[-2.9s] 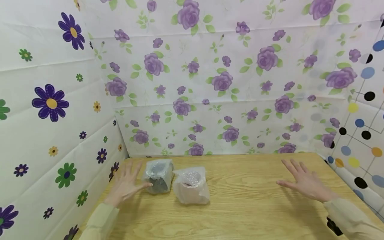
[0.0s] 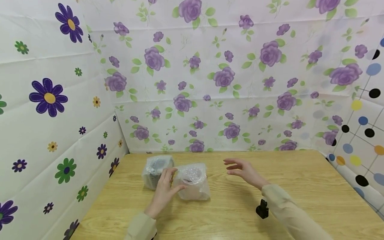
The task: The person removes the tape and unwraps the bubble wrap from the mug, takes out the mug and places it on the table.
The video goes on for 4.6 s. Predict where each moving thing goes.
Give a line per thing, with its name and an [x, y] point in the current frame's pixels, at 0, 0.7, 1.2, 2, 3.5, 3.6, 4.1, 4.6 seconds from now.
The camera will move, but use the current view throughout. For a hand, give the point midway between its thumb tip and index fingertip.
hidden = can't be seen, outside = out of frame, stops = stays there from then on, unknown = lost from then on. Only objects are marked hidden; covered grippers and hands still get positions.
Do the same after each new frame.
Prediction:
pink mug in bubble wrap: [192, 181] [192, 181] [192, 181] [192, 181] [195, 181] [196, 180] [202, 180] [208, 179]
left hand: [180, 177] [180, 178] [182, 180] [182, 180] [186, 177] [187, 175] [191, 173] [198, 172]
right hand: [223, 165] [213, 166] [209, 163] [202, 163] [205, 164] [206, 164] [213, 164] [220, 166]

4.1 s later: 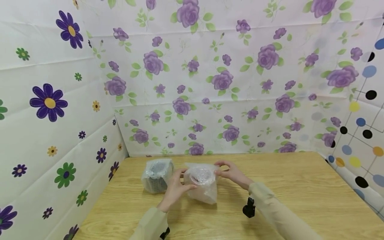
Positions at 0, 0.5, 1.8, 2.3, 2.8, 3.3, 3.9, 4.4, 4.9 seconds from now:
pink mug in bubble wrap: [201, 183] [207, 181] [222, 184] [226, 185] stops
left hand: [191, 176] [197, 174] [210, 176] [214, 177] stops
right hand: [212, 167] [219, 168] [235, 174] [238, 176] [239, 176] [239, 176] [240, 176] [243, 176] [243, 169]

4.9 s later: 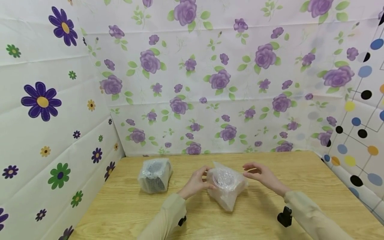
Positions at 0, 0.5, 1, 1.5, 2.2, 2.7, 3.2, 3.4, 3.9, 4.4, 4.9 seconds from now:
left hand: [213, 177] [212, 178] [212, 178] [212, 177] [212, 177] [205, 174] [204, 178] [207, 182] [214, 190] stops
right hand: [241, 169] [232, 170] [229, 172] stops

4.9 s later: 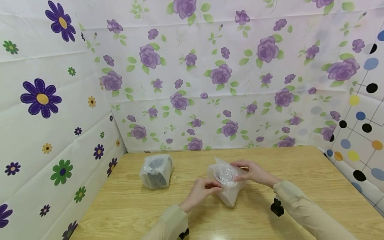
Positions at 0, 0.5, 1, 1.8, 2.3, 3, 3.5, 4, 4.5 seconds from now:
left hand: [218, 186] [220, 185] [219, 187] [219, 184] [216, 182] [207, 166] [210, 162] [213, 166] [214, 169]

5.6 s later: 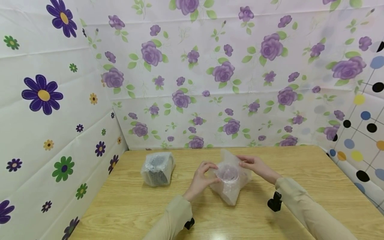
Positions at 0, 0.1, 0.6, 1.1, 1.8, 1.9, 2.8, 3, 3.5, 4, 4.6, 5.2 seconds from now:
right hand: [234, 158] [234, 158] [237, 156] [241, 152] [248, 153] [250, 153] [254, 159] [253, 158] [244, 161] [240, 164] [236, 167] [234, 170]

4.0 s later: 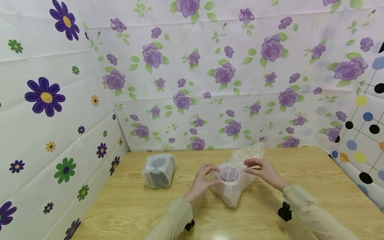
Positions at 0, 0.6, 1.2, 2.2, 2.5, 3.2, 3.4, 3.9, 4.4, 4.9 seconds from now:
left hand: [218, 174] [218, 175] [218, 174] [212, 162] [207, 159] [199, 158] [198, 158] [196, 161] [197, 160] [209, 162]
right hand: [241, 165] [238, 169] [235, 171] stops

